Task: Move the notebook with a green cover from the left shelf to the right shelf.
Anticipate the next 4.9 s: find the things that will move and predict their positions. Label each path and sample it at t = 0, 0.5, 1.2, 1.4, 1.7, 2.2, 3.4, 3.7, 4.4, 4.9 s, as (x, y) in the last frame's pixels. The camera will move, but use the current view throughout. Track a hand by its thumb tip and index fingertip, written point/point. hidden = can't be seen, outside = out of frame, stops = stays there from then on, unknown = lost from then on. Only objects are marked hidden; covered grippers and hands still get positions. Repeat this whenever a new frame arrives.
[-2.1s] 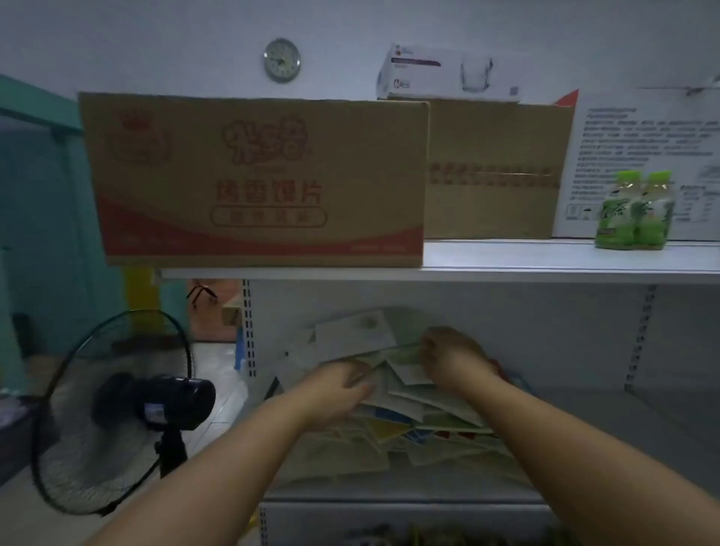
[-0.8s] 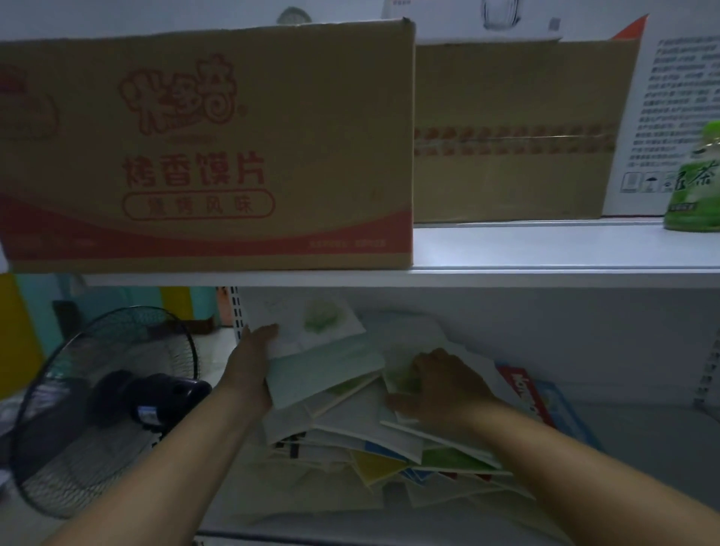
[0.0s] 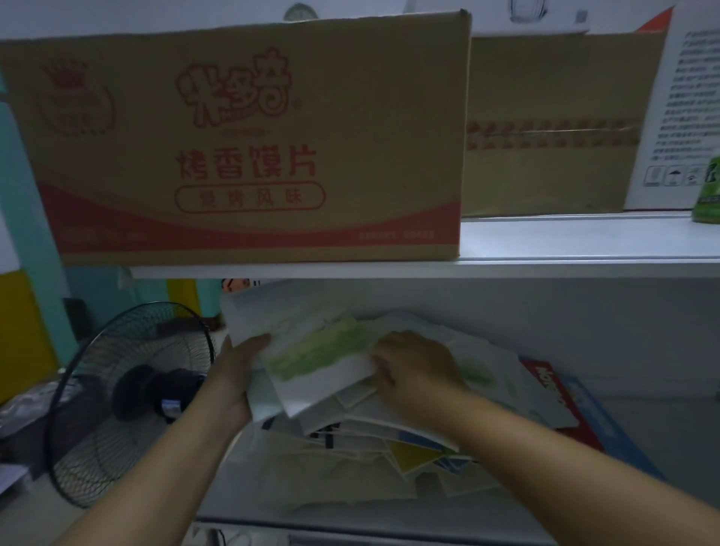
stack of white notebooks with green meadow covers: (309, 351) (255, 376) (601, 425) outside outside outside outside outside outside outside
left hand: (274, 337)/(271, 324) (202, 368)/(214, 377) (514, 360)/(530, 377) (714, 434)/(711, 447) outside outside outside outside outside outside
right hand: (372, 357)/(371, 354) (395, 346)/(393, 341) (636, 423)/(624, 402) outside outside outside outside outside outside outside

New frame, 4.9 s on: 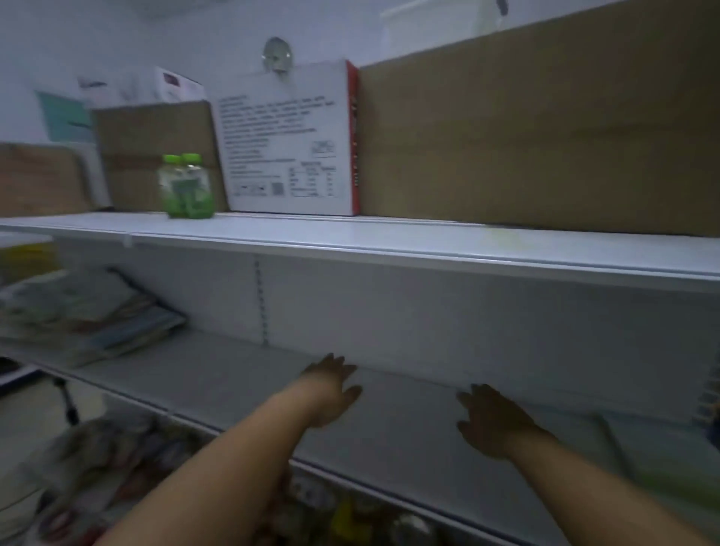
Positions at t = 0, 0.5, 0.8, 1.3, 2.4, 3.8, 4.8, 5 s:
stack of white notebooks with green meadow covers: hidden (84, 298) (84, 298) (84, 298) (81, 299) outside outside outside
left hand: (361, 382)/(356, 353) (87, 380)/(92, 355) (2, 356)/(1, 337) outside (45, 275)/(54, 274) outside outside/(4, 280) outside/(16, 302)
right hand: (455, 408)/(457, 376) (150, 409)/(152, 380) (73, 381)/(68, 357) (15, 353)/(23, 337) (73, 294)/(76, 291) (44, 276)/(74, 279) (54, 277)/(63, 270) (61, 281)/(78, 278)

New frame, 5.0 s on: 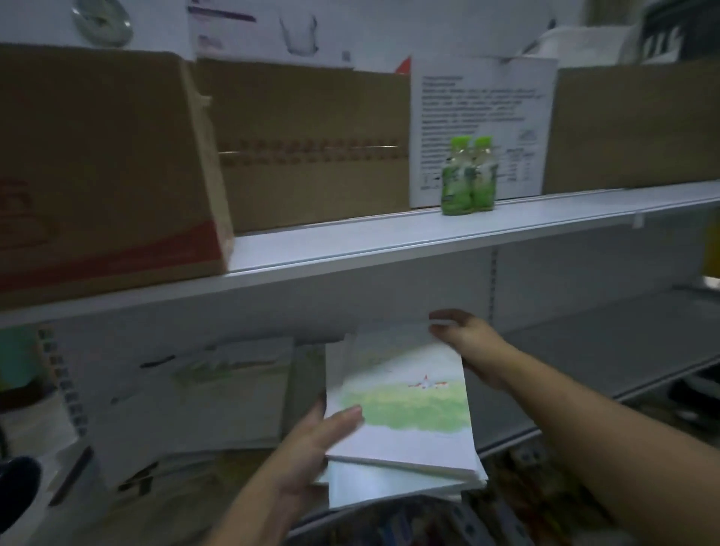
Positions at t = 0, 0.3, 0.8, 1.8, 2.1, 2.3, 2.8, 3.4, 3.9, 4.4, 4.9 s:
stack of white notebooks with green meadow covers: (403, 403) (591, 371) outside outside outside outside outside outside hidden hidden hidden
left hand: (375, 414)/(364, 397) (543, 394)/(519, 369) (697, 352)/outside outside outside outside outside/(717, 292) (675, 283)/(645, 271) (706, 351)/(646, 336) (552, 439)/(485, 408) (337, 457)/(285, 436)
right hand: (427, 327)/(424, 319) (575, 374)/(568, 369) outside outside outside outside outside (701, 291)/(673, 273) (709, 371)/(659, 342) (490, 402)/(454, 385) (336, 384)/(321, 372)

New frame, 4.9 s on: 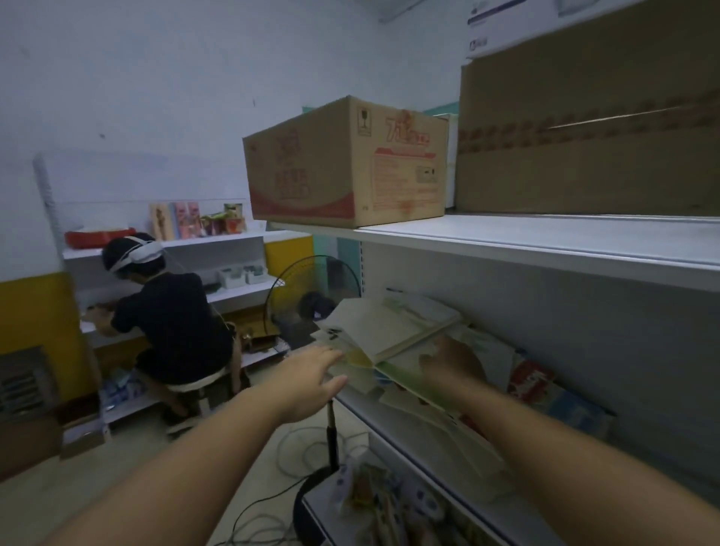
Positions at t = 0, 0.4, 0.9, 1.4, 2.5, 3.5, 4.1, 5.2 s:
stack of pale notebooks with red-roof covers: (388, 324) (393, 334) (364, 304) (335, 301) (309, 292) (299, 293) (311, 301) outside
left hand: (352, 373)/(348, 343) (345, 329)/(355, 322) (329, 307)/(335, 300) (313, 309)/(310, 289) (286, 302)/(300, 280) (303, 292)/(311, 279) (315, 300)/(321, 287) (539, 542)/(587, 532)
right hand: (424, 354)/(435, 344) (403, 334)/(428, 337) (372, 293)/(377, 280) (370, 302)/(365, 312) (334, 321)/(341, 325) (316, 305)/(309, 293) (402, 342)/(411, 354) outside

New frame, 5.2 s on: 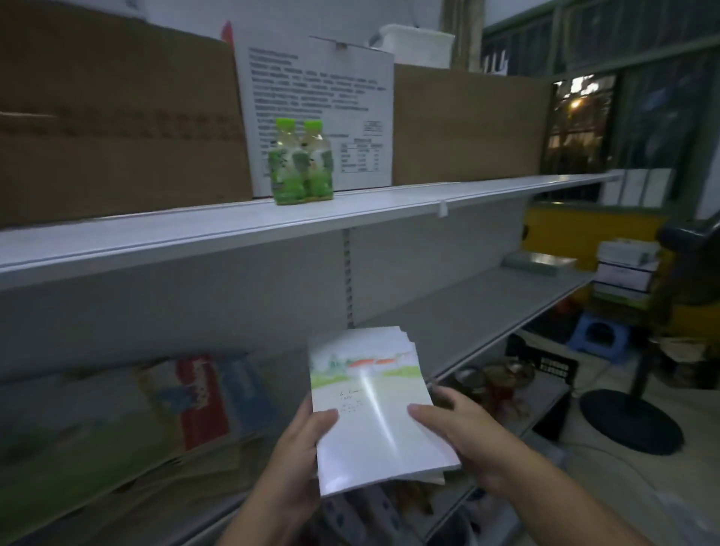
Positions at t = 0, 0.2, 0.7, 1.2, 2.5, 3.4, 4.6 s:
stack of pale notebooks with red-roof covers: (377, 408) (449, 395) (529, 331) (565, 312) (539, 261) stops
left hand: (336, 418)/(344, 386) (418, 388)/(426, 376) (514, 318)/(527, 326) (554, 297)/(549, 308) (533, 258)/(532, 258) (502, 261)/(477, 256) (243, 495)/(174, 503)
right hand: (404, 410)/(413, 398) (481, 394)/(468, 389) (556, 326)/(548, 309) (586, 303)/(578, 292) (547, 249)/(540, 243) (517, 275)/(496, 263) (234, 447)/(195, 435)

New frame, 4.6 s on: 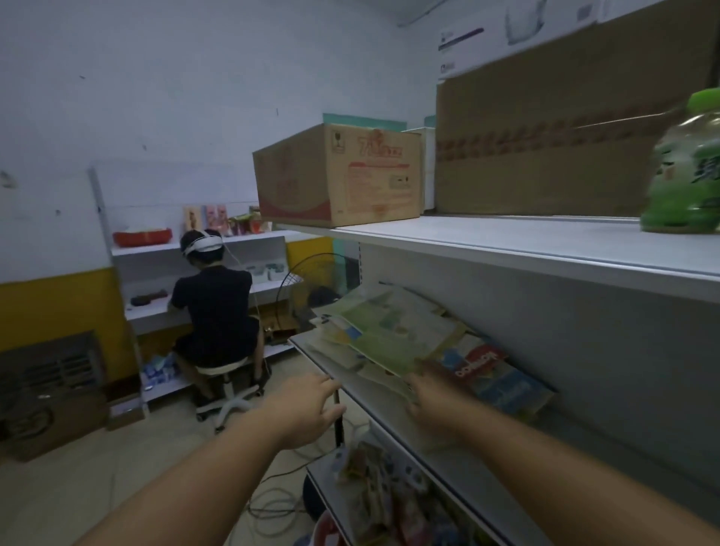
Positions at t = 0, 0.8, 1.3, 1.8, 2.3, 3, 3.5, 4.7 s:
stack of green forest-cover notebooks: (396, 330) (358, 324) (322, 309) (324, 302) (330, 307) (386, 334) outside hidden
left hand: (349, 403)/(346, 375) (341, 303)/(351, 318) (299, 296)/(307, 285) (301, 283)/(316, 284) (296, 281)/(307, 283) (339, 280)/(353, 288) (490, 417)/(500, 495) unknown
right hand: (404, 400)/(407, 374) (339, 329)/(337, 328) (361, 319)/(362, 312) (302, 290)/(309, 294) (358, 303)/(388, 300) (361, 323)/(361, 314) outside unknown

